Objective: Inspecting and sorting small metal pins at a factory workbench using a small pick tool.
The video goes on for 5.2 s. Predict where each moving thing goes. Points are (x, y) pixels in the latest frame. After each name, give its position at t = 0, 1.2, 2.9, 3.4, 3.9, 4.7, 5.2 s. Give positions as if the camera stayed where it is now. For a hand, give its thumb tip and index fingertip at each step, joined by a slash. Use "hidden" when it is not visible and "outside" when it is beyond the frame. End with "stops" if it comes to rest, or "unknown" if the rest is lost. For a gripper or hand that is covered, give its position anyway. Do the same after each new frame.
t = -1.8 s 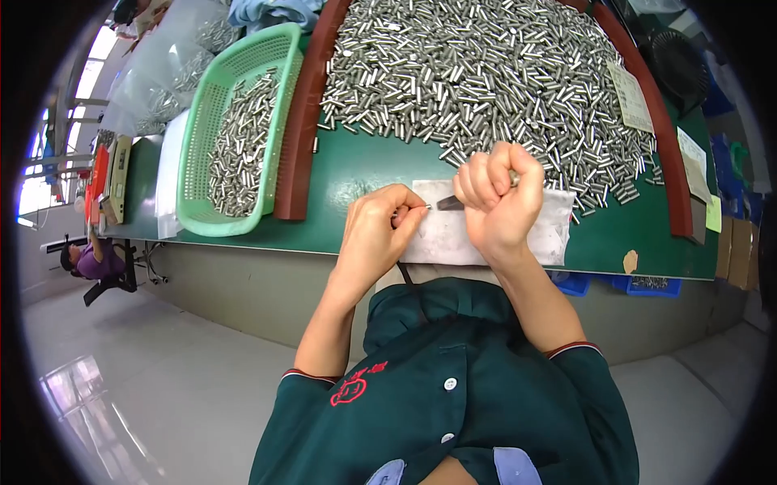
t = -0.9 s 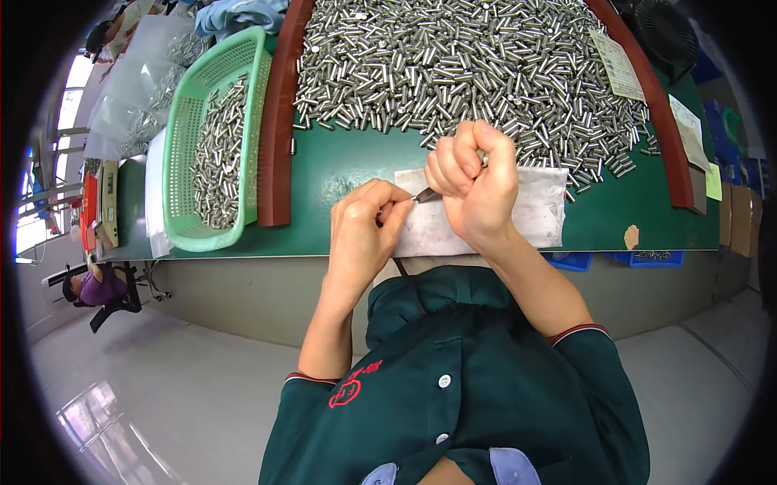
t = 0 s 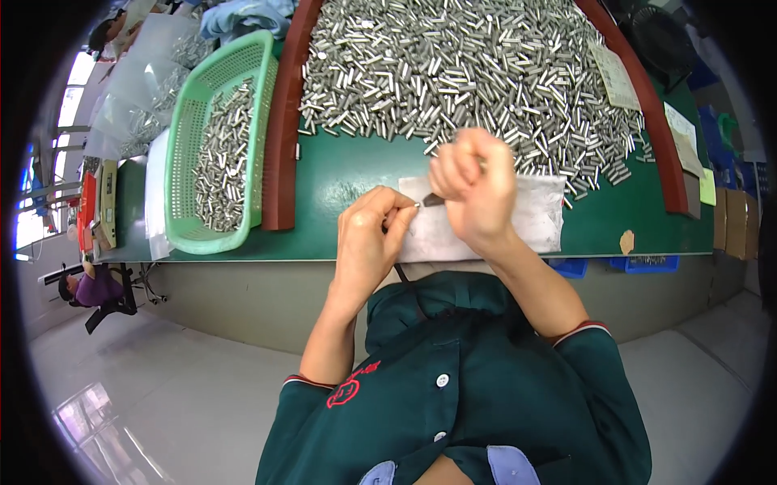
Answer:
dark metal pick tool: (435, 200) hidden (460, 198) hidden hidden (454, 195) (450, 193)
small steel pin: (416, 205) (340, 164) hidden hidden hidden hidden hidden
small steel pin: hidden hidden (357, 145) (357, 143) (360, 148) (429, 199) (430, 199)
left hand: (406, 211)/(400, 210) (326, 159)/(348, 151) (352, 150)/(351, 146) (352, 149)/(360, 143) (353, 149)/(363, 143) (420, 204)/(416, 199) (419, 203)/(414, 200)

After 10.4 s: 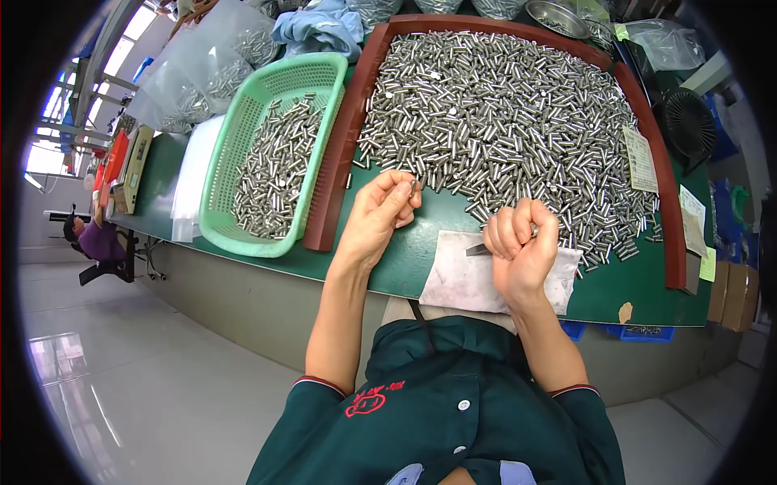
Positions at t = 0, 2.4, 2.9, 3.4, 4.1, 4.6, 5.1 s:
left hand: (405, 183)/(413, 187) (400, 184)/(403, 178) (414, 177)/(411, 180) (407, 194)/(406, 188) (414, 201)/(411, 201) (411, 193)/(416, 194) (409, 194)/(419, 190)

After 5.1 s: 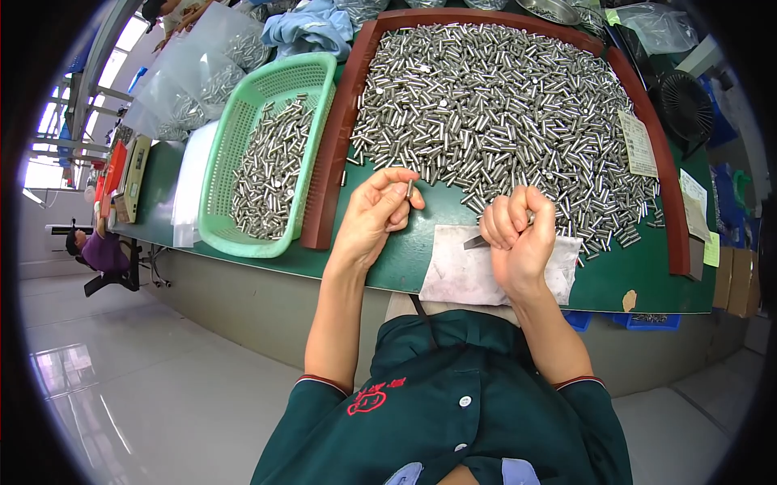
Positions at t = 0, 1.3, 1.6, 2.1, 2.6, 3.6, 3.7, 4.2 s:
dark metal pick tool: hidden (475, 243) (472, 244) (492, 235) (497, 234) (508, 232) stops
small steel pin: (409, 189) (454, 244) (454, 243) (453, 240) (413, 205) hidden hidden hidden
small steel pin: hidden hidden hidden hidden hidden (453, 199) (441, 193) (460, 222)
handful of steel pins: hidden hidden hidden (417, 242) (404, 223) (418, 207) hidden hidden
left hand: (402, 186)/(413, 182) (444, 247)/(437, 244) (445, 247)/(437, 244) (439, 245)/(435, 242) (400, 192)/(417, 193) (447, 204)/(443, 202) (438, 195)/(438, 197) (450, 227)/(445, 226)

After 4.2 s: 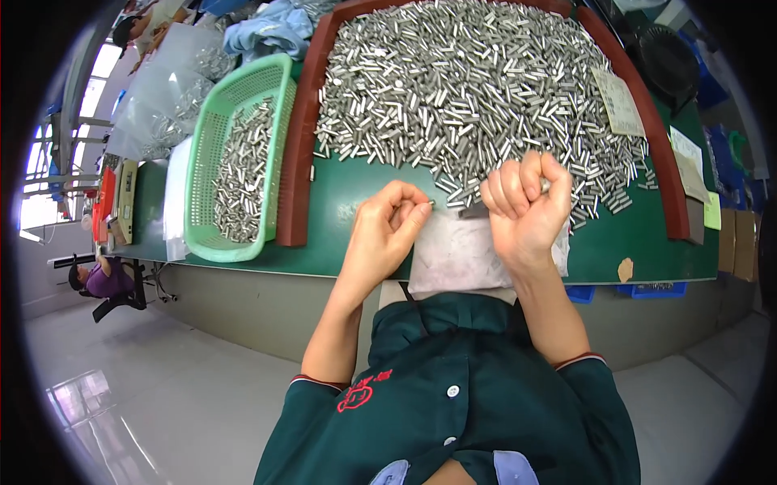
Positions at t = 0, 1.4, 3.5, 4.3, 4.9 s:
small steel pin: (430, 202) (443, 225) (407, 203) hidden hidden
small steel pin: hidden hidden hidden (433, 190) (403, 181)
left hand: (419, 209)/(416, 208) (433, 231)/(427, 228) (397, 199)/(409, 196) (428, 197)/(426, 187) (395, 182)/(401, 184)

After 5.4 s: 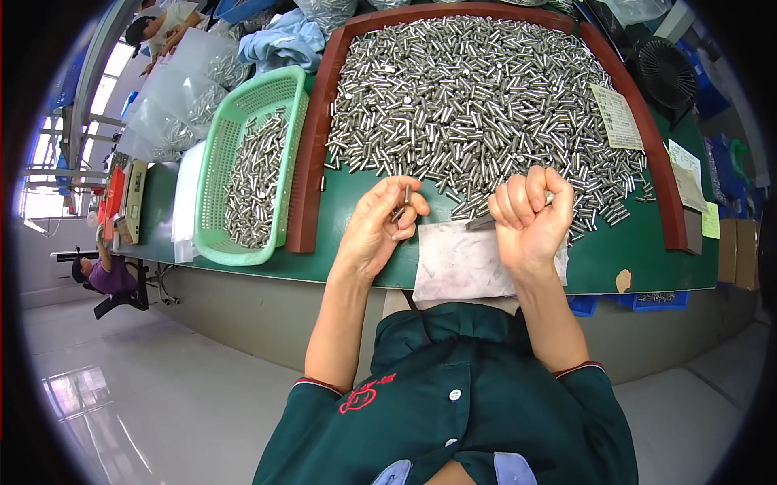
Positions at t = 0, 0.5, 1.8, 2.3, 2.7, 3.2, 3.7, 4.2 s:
dark metal pick tool: (482, 222) (489, 242) (481, 224) (481, 227) (480, 229) (484, 228) stops
left hand: (396, 181)/(412, 192) (456, 218)/(452, 210) (394, 202)/(408, 201) (399, 207)/(417, 204) (398, 205)/(414, 204) (402, 210)/(412, 206) (423, 200)/(422, 214) (434, 205)/(429, 207)
right hand: (547, 169)/(538, 207) (553, 184)/(543, 223) (546, 168)/(540, 209) unknown

